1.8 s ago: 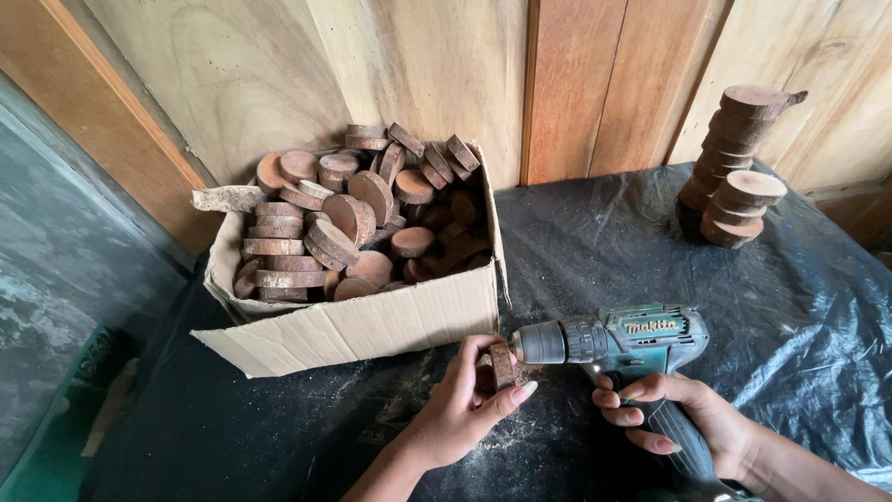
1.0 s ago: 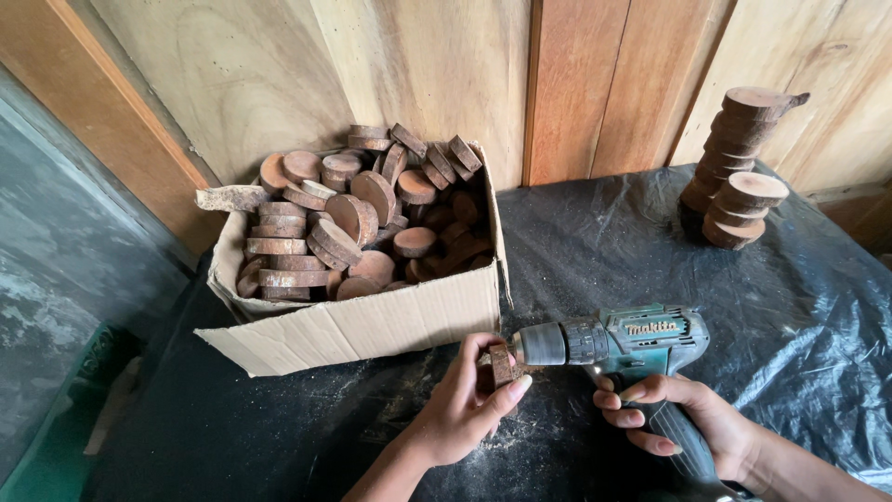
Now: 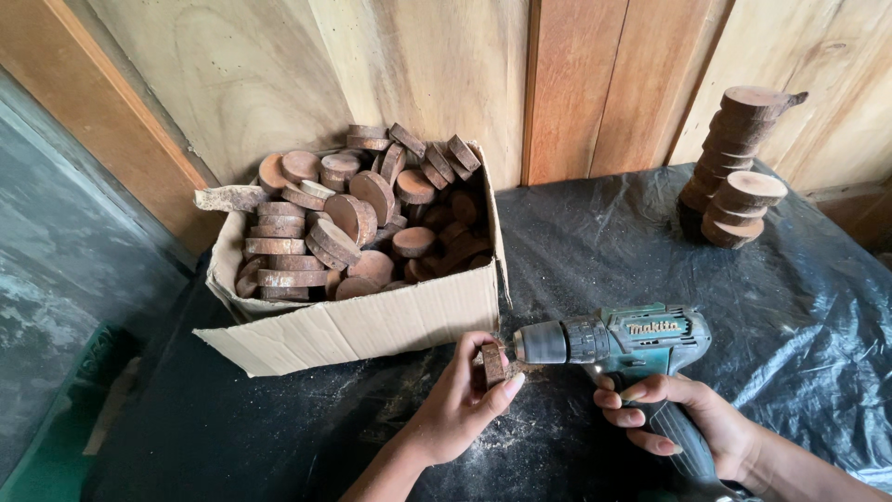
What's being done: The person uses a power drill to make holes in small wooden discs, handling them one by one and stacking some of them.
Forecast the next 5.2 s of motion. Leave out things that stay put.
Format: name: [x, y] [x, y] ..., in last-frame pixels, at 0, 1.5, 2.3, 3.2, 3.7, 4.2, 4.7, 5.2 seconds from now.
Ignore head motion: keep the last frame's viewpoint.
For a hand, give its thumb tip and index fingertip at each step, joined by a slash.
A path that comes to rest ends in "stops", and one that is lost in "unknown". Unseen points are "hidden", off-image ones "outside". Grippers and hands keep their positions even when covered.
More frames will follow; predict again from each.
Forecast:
wooden disc with rough bark: [495, 364] [502, 369] [498, 368] [493, 366] [490, 367] [484, 361] [456, 361] [449, 362]
left hand: [517, 385]/[504, 361] [526, 397]/[512, 356] [522, 390]/[508, 361] [516, 387]/[502, 361] [514, 386]/[499, 358] [501, 379]/[492, 357] [441, 343]/[489, 332] [463, 339]/[484, 333]
right hand: [633, 398]/[610, 394] [633, 400]/[611, 394] [632, 401]/[608, 394] [637, 401]/[611, 392] [638, 400]/[614, 397] [638, 399]/[613, 393] [631, 384]/[608, 390] [618, 385]/[591, 392]

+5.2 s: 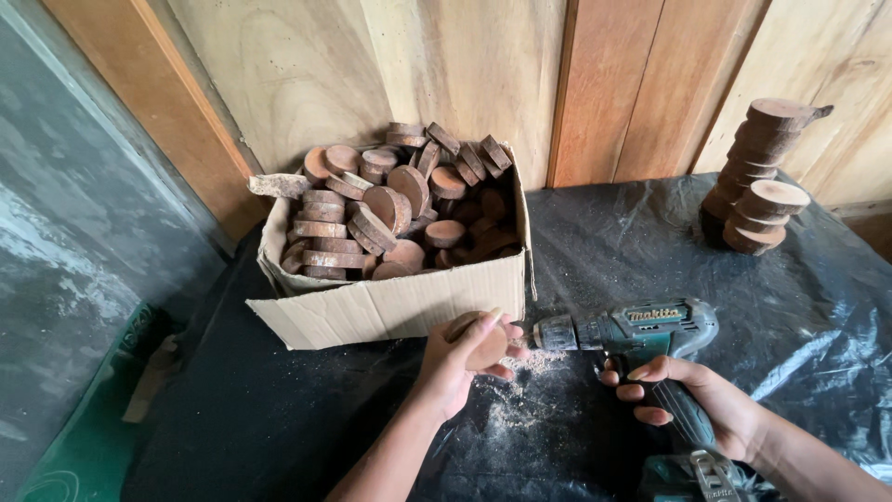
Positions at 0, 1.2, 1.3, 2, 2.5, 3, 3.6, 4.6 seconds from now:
teal Makita cordless drill: [648, 350] [653, 364] [655, 368] [647, 366] stops
wooden disc with rough bark: [478, 342] [496, 339] [500, 345] [506, 338] [649, 307] [794, 193] [785, 183] [778, 189]
left hand: [492, 320]/[511, 318] [531, 362]/[518, 335] [534, 365]/[511, 331] [504, 336]/[508, 301] [616, 294]/[618, 255] [577, 350]/[564, 287] [572, 346]/[557, 289] [574, 326]/[580, 304]
right hand: [637, 374]/[610, 380] [633, 375]/[626, 396] [634, 377]/[629, 403] [613, 379]/[648, 341] [631, 356]/[658, 262] [769, 206]/[814, 174] [766, 199]/[812, 162] [718, 233]/[730, 241]

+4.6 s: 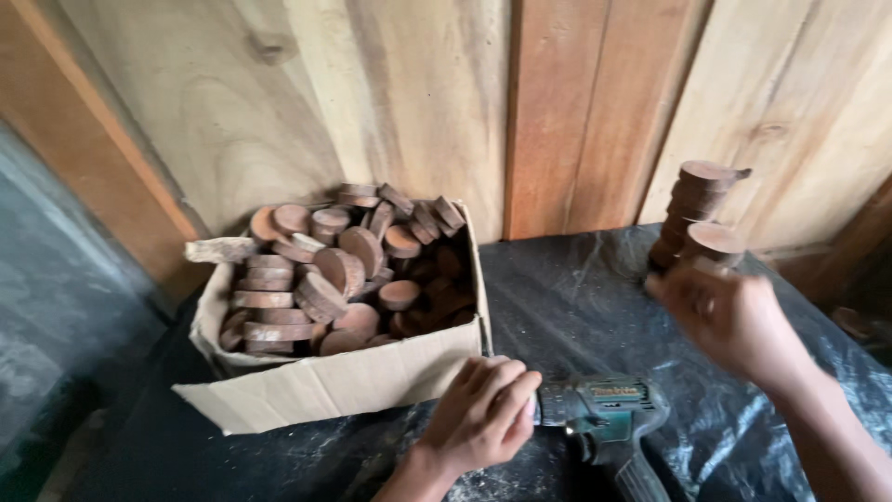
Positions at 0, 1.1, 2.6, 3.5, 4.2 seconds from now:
teal Makita cordless drill: [610, 425] [610, 425] [610, 425] [617, 437] [639, 428]
reddish wooden disc: [399, 294] hidden [457, 388] [441, 418] [440, 423]
left hand: [532, 401]/[536, 376] [406, 298]/[394, 272] [458, 367]/[451, 361] [432, 397]/[452, 394] [429, 400]/[449, 397]
right hand: [664, 295]/[677, 302] [602, 458]/[663, 493] outside/[655, 482] [613, 496]/[668, 496] [643, 479]/[636, 475]

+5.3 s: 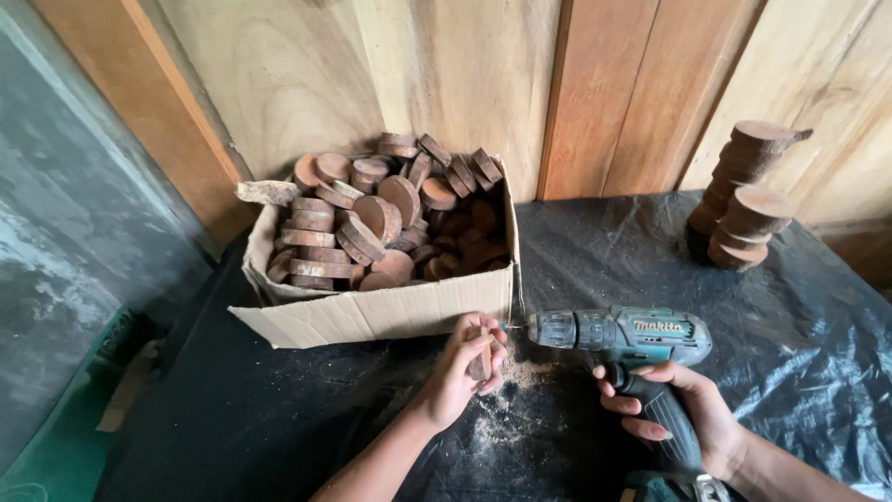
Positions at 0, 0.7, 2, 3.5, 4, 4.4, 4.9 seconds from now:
left hand: [488, 340]/[497, 335] [483, 332]/[505, 336] [496, 338]/[512, 333] [494, 340]/[516, 338] stops
right hand: [642, 374]/[605, 381] [632, 374]/[604, 391] [638, 386]/[606, 391] [628, 386]/[603, 386] [633, 371]/[606, 385] [640, 358]/[615, 387] [634, 388]/[609, 381]

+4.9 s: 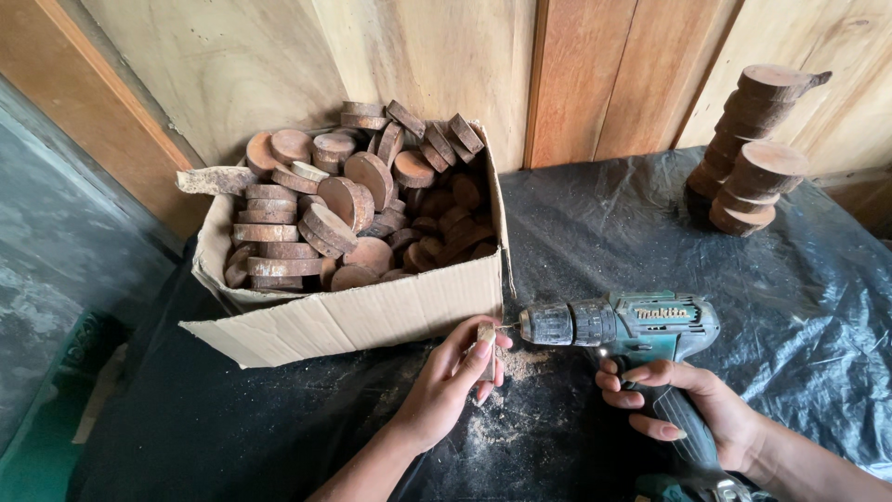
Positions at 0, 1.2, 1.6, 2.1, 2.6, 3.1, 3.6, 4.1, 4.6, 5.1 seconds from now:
left hand: [488, 343]/[507, 334] [489, 344]/[506, 336] [491, 343]/[508, 338] [492, 346]/[507, 336] [494, 348]/[507, 334] [498, 355]/[508, 334] [498, 355]/[508, 333] stops

